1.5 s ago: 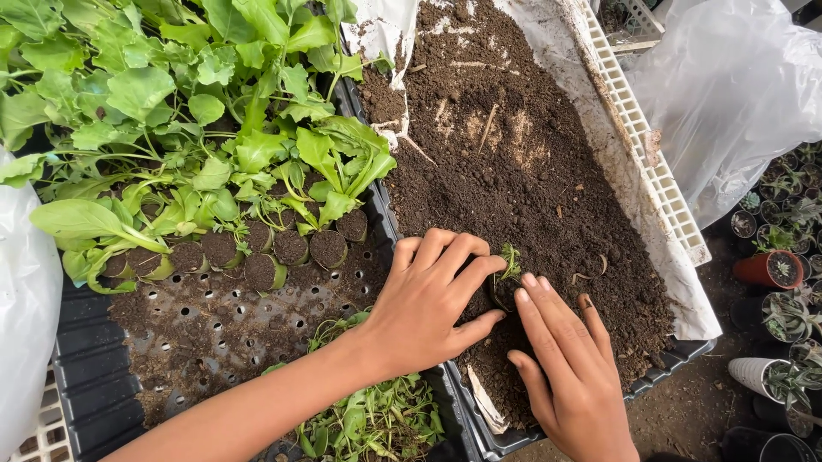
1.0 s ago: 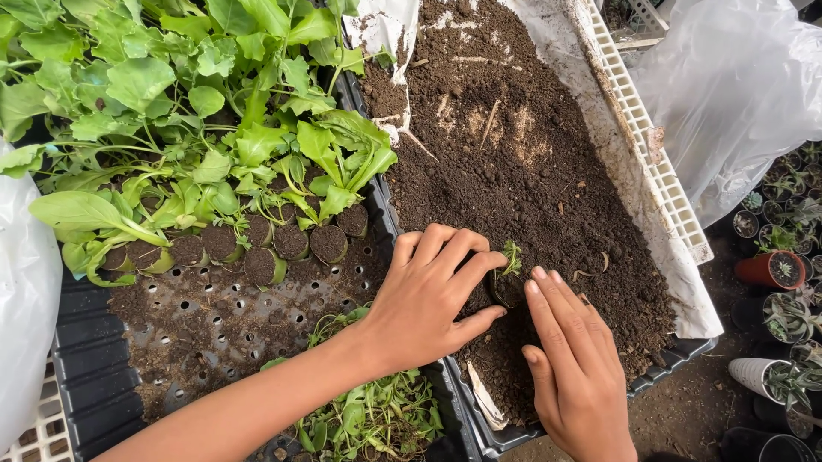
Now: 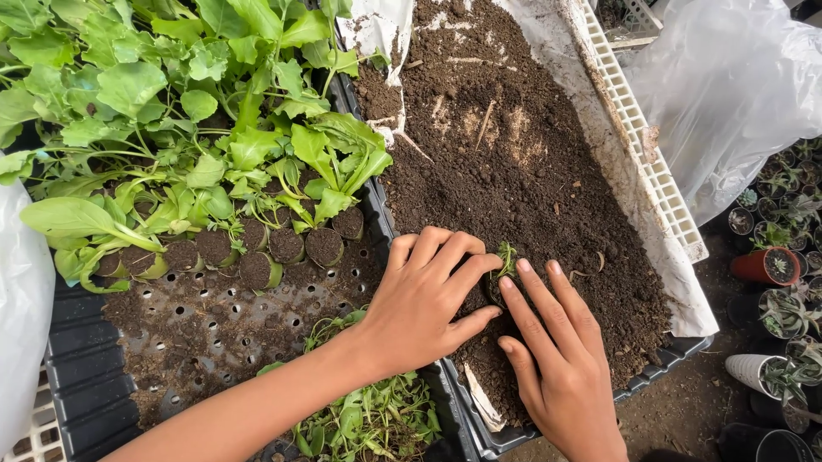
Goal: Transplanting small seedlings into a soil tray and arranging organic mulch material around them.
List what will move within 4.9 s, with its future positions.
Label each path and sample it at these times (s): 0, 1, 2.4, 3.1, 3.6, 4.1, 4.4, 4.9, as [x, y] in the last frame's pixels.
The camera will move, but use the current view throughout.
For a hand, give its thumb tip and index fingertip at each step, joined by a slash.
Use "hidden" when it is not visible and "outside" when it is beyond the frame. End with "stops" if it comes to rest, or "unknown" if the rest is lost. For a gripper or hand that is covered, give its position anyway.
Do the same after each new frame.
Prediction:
left hand: [498, 310]/[495, 261] [496, 310]/[493, 264] [473, 280]/[495, 263] stops
right hand: [503, 341]/[505, 285] [503, 337]/[503, 287] [534, 299]/[524, 285] [510, 346]/[508, 291] [520, 345]/[530, 284] [498, 347]/[508, 280] [489, 352]/[497, 285] [489, 344]/[495, 281]

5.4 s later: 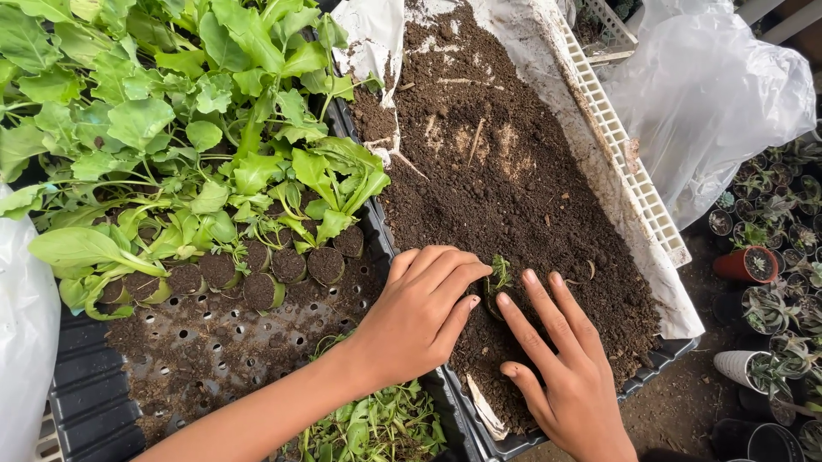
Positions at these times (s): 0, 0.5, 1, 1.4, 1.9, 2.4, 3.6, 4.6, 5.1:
left hand: [470, 297]/[489, 275] [471, 297]/[490, 277] [470, 299]/[492, 280] [477, 321]/[495, 295] [469, 330]/[492, 300] [468, 328]/[495, 300] [474, 326]/[497, 294] [471, 323]/[493, 292] [464, 322]/[492, 289]
right hand: [506, 369]/[503, 300] [504, 372]/[502, 304] [517, 368]/[523, 294] [510, 367]/[531, 293] [498, 364]/[514, 293] [493, 366]/[512, 295] [519, 345]/[519, 302] [512, 346]/[517, 294] [500, 352]/[499, 301]

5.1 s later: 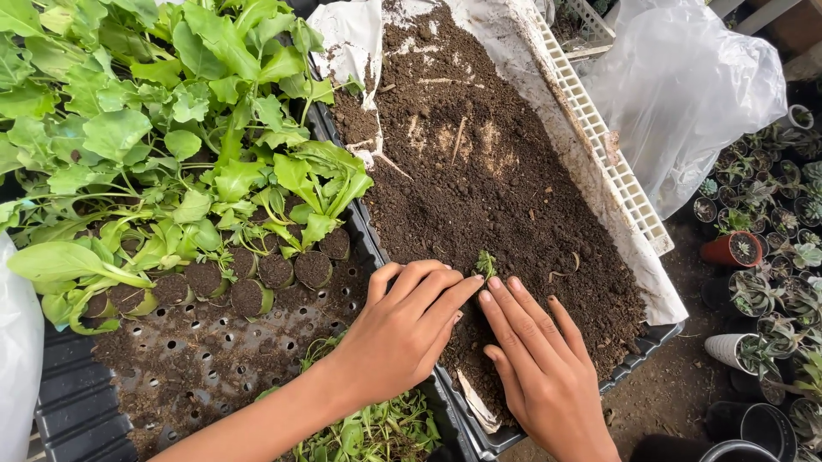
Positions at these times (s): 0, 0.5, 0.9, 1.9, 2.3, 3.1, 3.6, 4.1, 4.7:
soil-filled leaf pot with seedling: [483, 290] [483, 290] [483, 290] [483, 290] [494, 295] [459, 315] [214, 360] [187, 327] [172, 338]
left hand: [450, 318]/[476, 284] [452, 316]/[480, 286] [448, 327]/[485, 291] [446, 330]/[484, 303] [459, 315]/[481, 284] [406, 364]/[424, 306] [191, 414]/[199, 346] [162, 387]/[160, 327] [161, 387]/[170, 333]
right hand: [487, 346]/[484, 296] [481, 349]/[490, 289] [488, 360]/[504, 288] [482, 357]/[495, 295] [493, 321]/[495, 281] [460, 342]/[467, 298] [238, 391]/[232, 339] [209, 350]/[203, 303] [213, 355]/[211, 309]

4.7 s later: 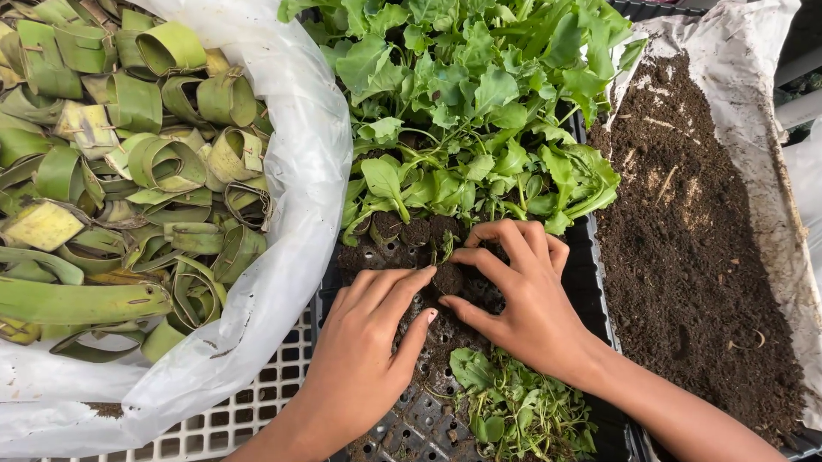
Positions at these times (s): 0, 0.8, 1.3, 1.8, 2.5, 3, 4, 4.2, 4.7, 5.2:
rolled green leaf ring: hidden hidden hidden hidden hidden hidden hidden [282, 324] [546, 324] [664, 323]
left hand: [429, 315]/[434, 270] [434, 315]/[435, 266] [437, 317]/[436, 264] [420, 307]/[428, 256] [39, 264]/[37, 211] outside [46, 333]/[98, 278] [254, 344]/[272, 301] [552, 348]/[530, 340] [693, 365]/[659, 368]
right hand: [444, 302]/[452, 260] [443, 297]/[451, 256] [447, 287]/[459, 250] [454, 304]/[463, 265] [195, 270]/[173, 235] [93, 212]/[56, 165] [164, 322]/[175, 284] [297, 334]/[307, 296] [589, 346]/[571, 310] [671, 390]/[663, 328]

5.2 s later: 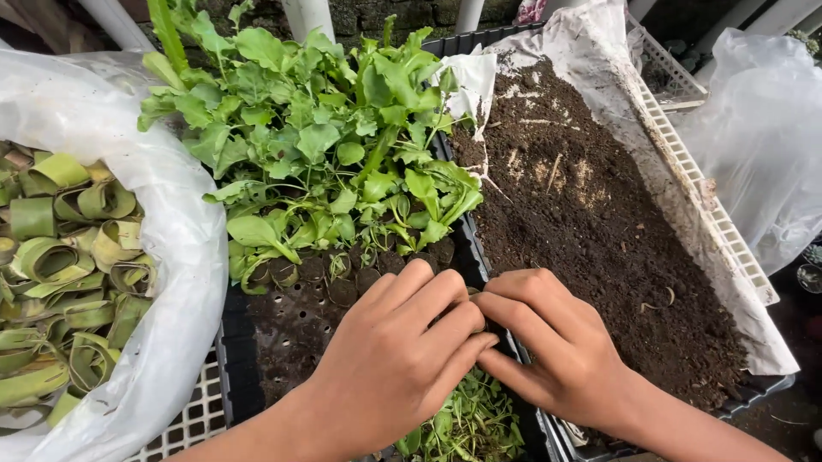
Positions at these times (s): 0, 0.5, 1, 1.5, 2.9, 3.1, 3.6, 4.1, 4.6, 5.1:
rolled green leaf ring: [474, 298] [576, 283] [591, 296] [584, 294] [578, 300] stops
small bare-root seedling: hidden hidden hidden hidden hidden hidden [403, 384] [426, 386] [437, 367] [444, 373]
left hand: [491, 329]/[461, 338] [569, 287]/[562, 297] [581, 297]/[566, 309] [579, 300]/[571, 300] [393, 407]/[396, 369] [388, 404]/[392, 366] [408, 425]/[391, 311] [407, 387]/[424, 315] [406, 371]/[423, 335] [400, 374]/[423, 365]
right hand: [478, 356]/[478, 302] [593, 316]/[593, 298] [607, 321]/[597, 312] [597, 321]/[593, 307] [446, 365]/[412, 361] [427, 366]/[419, 356] [420, 385]/[417, 377] [442, 410]/[430, 384] [473, 374]/[454, 360] [507, 377]/[485, 364]

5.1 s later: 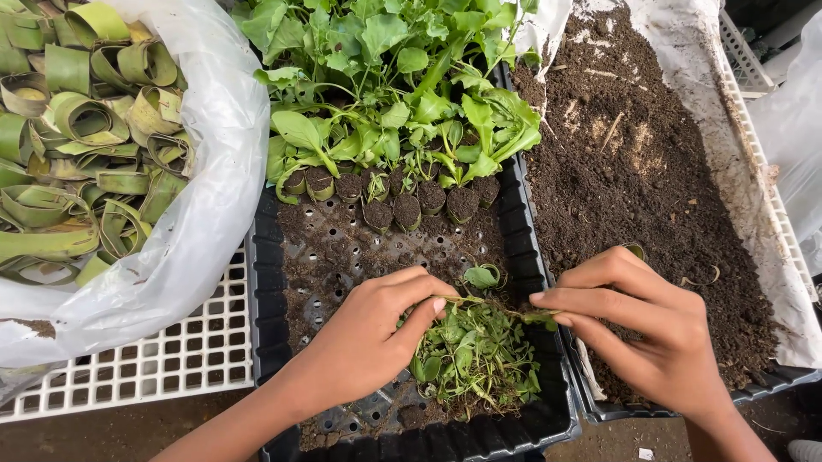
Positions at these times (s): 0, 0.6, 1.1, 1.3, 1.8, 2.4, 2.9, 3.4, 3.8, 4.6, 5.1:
small bare-root seedling: [488, 304] [473, 295] [484, 295] [500, 292] [533, 316] [627, 275] [654, 241] [644, 238] [639, 235] stops
left hand: [440, 300]/[460, 298] [462, 291]/[483, 298] [465, 272]/[490, 292] [485, 275]/[506, 294] [541, 328]/[564, 284] [638, 289]/[646, 287] [659, 241]/[660, 246] [651, 240]/[648, 243] [649, 238]/[647, 247] [650, 234]/[655, 239] [653, 235]/[657, 236]
right hand: [563, 313]/[540, 298] [498, 356]/[480, 292] [480, 368]/[482, 355] [497, 369]/[494, 308] [560, 329]/[551, 320] [628, 316]/[627, 292] [632, 331]/[660, 268] [623, 313]/[651, 269] [644, 304]/[645, 277] [658, 281]/[668, 248] [596, 311]/[645, 250]

